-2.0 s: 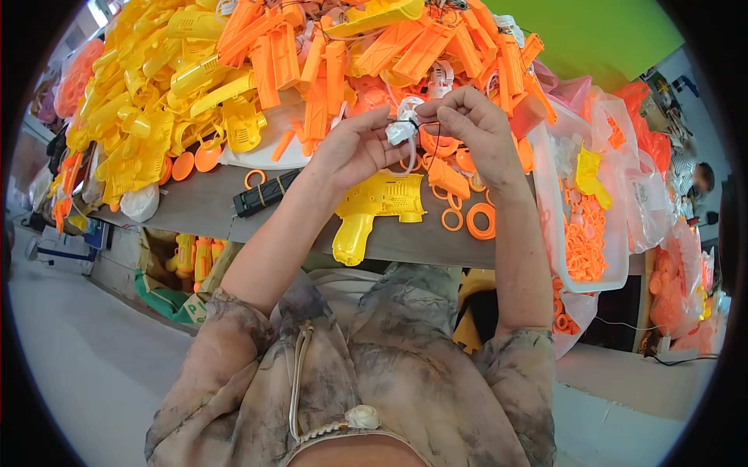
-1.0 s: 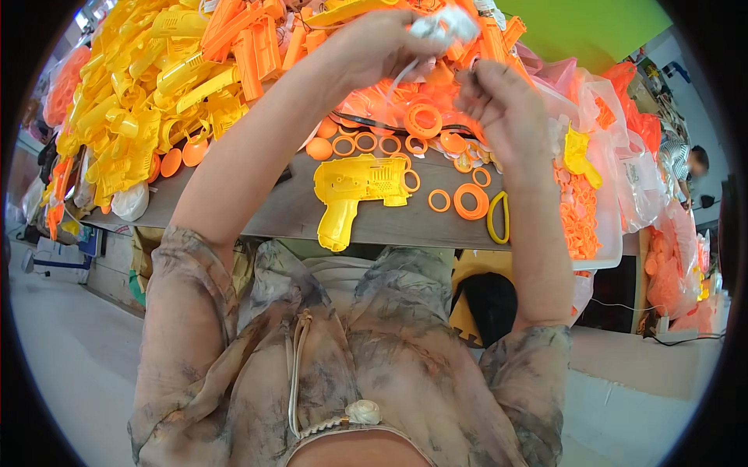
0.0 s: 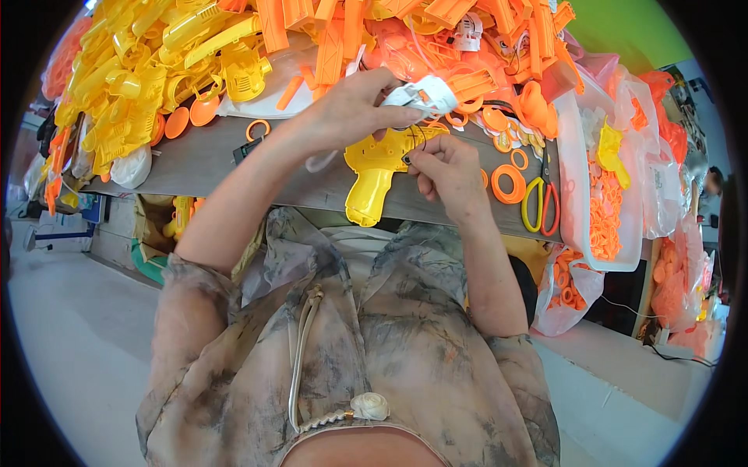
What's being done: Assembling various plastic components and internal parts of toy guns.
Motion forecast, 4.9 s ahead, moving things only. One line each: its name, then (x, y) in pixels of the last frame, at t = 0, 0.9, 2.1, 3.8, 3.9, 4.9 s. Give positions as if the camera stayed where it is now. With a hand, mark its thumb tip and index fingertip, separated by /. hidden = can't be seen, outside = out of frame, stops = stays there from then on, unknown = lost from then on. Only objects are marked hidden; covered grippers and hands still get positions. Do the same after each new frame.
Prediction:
white motor pump unit with clear tube: (421, 97) (410, 112) (437, 118) (449, 139) (449, 140) (447, 150)
orange battery compartment: (470, 85) (457, 82) (452, 76) hidden hidden hidden
left hand: (414, 118)/(397, 106) (408, 130)/(388, 119) (430, 137)/(416, 113) (422, 85)/(458, 91) (422, 84)/(458, 91) (379, 115)/(402, 90)
right hand: (412, 152)/(417, 157) (420, 156)/(430, 165) (426, 167)/(443, 148) (481, 141)/(467, 125) (481, 141)/(466, 126) (482, 149)/(463, 135)

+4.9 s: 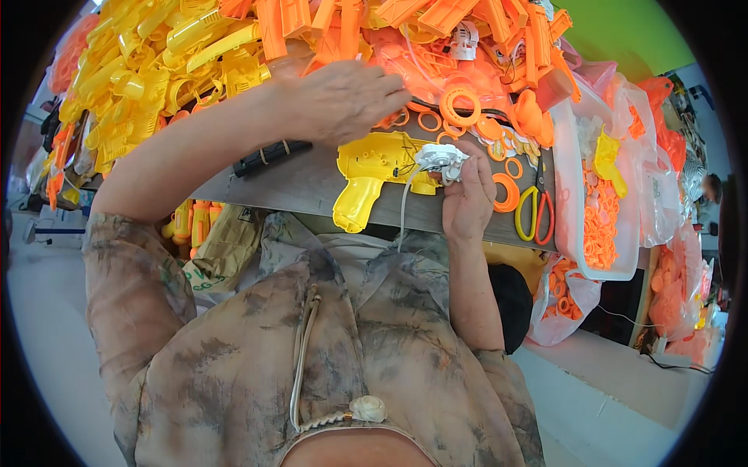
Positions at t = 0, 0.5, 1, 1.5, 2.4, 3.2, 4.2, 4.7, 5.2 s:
white motor pump unit with clear tube: (441, 159) (423, 154) (423, 157) (418, 157) (419, 158) (422, 151) (414, 157) (417, 157) (429, 170)
yellow toy gun shell half: (376, 162) (376, 162) (374, 174) (369, 175) (376, 179) (395, 175) (403, 187) (400, 184) (402, 198)
orange battery compartment: hidden (347, 151) (360, 157) (346, 153) (367, 155) (366, 163) (349, 199) (341, 217) (334, 224)
left hand: (373, 123)/(397, 99) (360, 170)/(375, 122) (356, 168)/(368, 149) (356, 161)/(362, 130) (376, 162)/(366, 140) (379, 166)/(378, 142) (389, 180)/(392, 171) (385, 173)/(393, 161) (387, 178)/(420, 150)
right hand: (475, 158)/(457, 144) (438, 159)/(442, 146) (441, 161)/(442, 149) (436, 164)/(437, 150) (440, 165)/(437, 152) (450, 153)/(443, 149) (417, 154)/(416, 131) (415, 156)/(420, 128) (413, 171)/(419, 128)

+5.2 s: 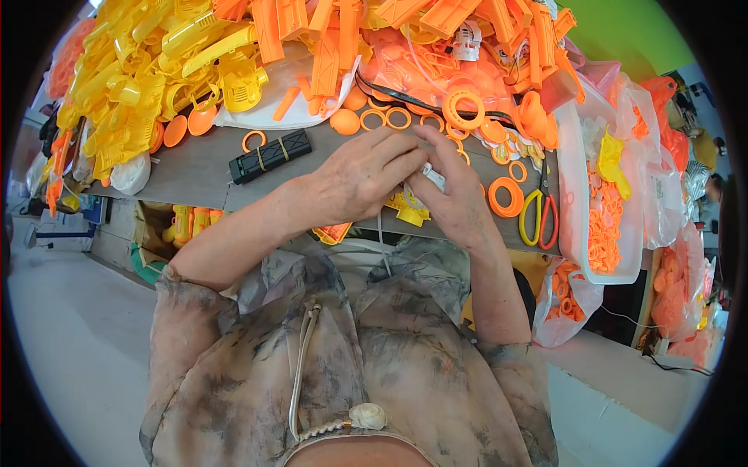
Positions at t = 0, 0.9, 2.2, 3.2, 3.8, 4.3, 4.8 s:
white motor pump unit with clear tube: (431, 175) (407, 151) (385, 115) (428, 166) (413, 131) stops
yellow toy gun shell half: (403, 204) (415, 178) (396, 145) (418, 187) (379, 146) stops
orange battery compartment: (334, 231) (354, 196) (347, 180) (352, 216) (364, 163) stops
left hand: (388, 183)/(422, 155) (383, 162)/(400, 124) (367, 145)/(383, 106) (405, 169)/(421, 145) (371, 185)/(382, 150) (369, 172)/(371, 130) (387, 251)/(392, 243)
right hand: (415, 176)/(420, 131) (417, 198)/(434, 119) (395, 166)/(418, 89) (423, 204)/(439, 138) (371, 257)/(373, 244) (419, 271)/(421, 263) (544, 223)/(555, 204)

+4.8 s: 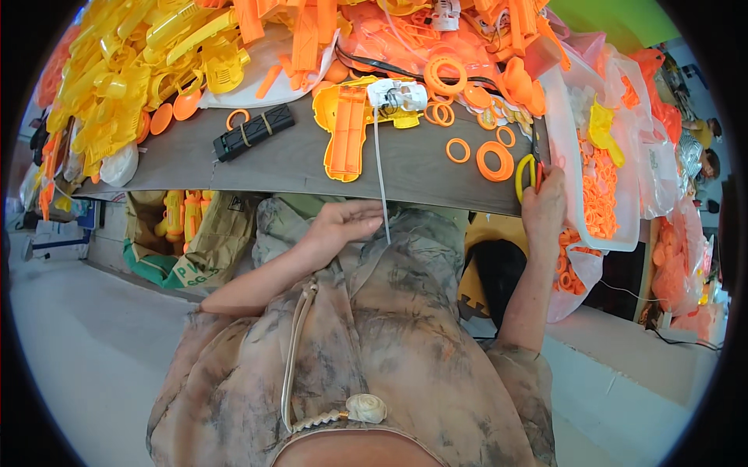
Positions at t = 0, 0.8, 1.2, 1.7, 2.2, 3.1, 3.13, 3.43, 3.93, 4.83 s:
scissors with yellow and red handles: (533, 169) (417, 256) (413, 252) (413, 251) (518, 240) (531, 176) stops
left hand: (377, 220)/(382, 214) (382, 215)/(393, 207) (382, 216)/(393, 207) (383, 216)/(395, 206) (244, 187)/(247, 175) (129, 155)/(127, 148) (129, 156)/(127, 148) (131, 163)/(124, 150) (118, 166)/(116, 160) (394, 169)/(407, 145)
right hand: (537, 189)/(547, 169) (408, 276)/(407, 238) (402, 266)/(400, 237) (399, 263)/(399, 239) (500, 238)/(507, 212) (532, 177)/(544, 158) (532, 176)/(544, 158) (474, 189)/(484, 167) (384, 208)/(382, 188) (410, 166)/(414, 152)

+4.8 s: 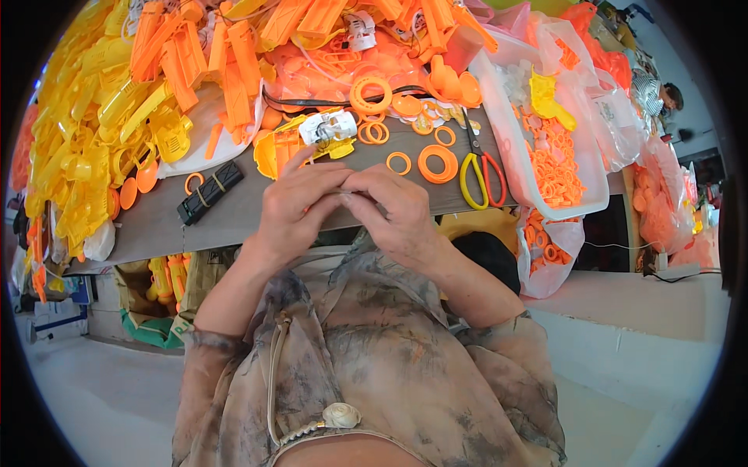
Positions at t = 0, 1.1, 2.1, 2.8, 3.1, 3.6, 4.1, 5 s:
translucent round plastic cap: hidden (429, 121) (359, 168) (338, 178) (338, 190) (351, 192) (338, 154) (330, 152)
left hand: (338, 202)/(343, 178) (339, 172)/(336, 167) (341, 178)/(338, 174) (328, 185)/(326, 179) (339, 198)/(336, 169) (350, 197)/(351, 173) (337, 171)/(340, 140) (327, 161)/(330, 140)
right hand: (350, 197)/(348, 184) (444, 119)/(436, 102) (363, 181)/(357, 146) (340, 198)/(343, 163) (344, 203)/(343, 178) (361, 194)/(358, 189) (390, 137)/(380, 137) (344, 153)/(347, 159)

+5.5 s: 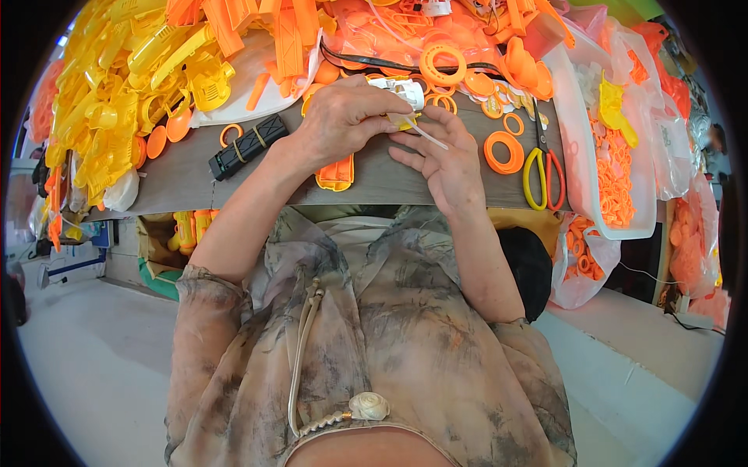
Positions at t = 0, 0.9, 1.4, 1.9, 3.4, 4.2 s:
yellow toy gun shell half: (354, 131) (352, 136) (352, 137) (354, 128) (367, 121) (370, 133)
orange battery compartment: (337, 167) (332, 167) (335, 168) (331, 151) (325, 135) (343, 161)
translucent round plastic cap: (401, 120) (402, 120) (402, 119) (401, 109) (398, 97) (398, 109)
left hand: (391, 124)/(405, 108) (398, 120)/(407, 109) (388, 123)/(407, 106) (395, 114)/(405, 96) (393, 88)/(406, 78) (399, 107)/(412, 94)
right hand: (420, 129)/(420, 111) (423, 147)/(412, 119) (425, 140)/(414, 118) (415, 138)/(409, 110) (401, 141)/(402, 102) (410, 140)/(404, 108)

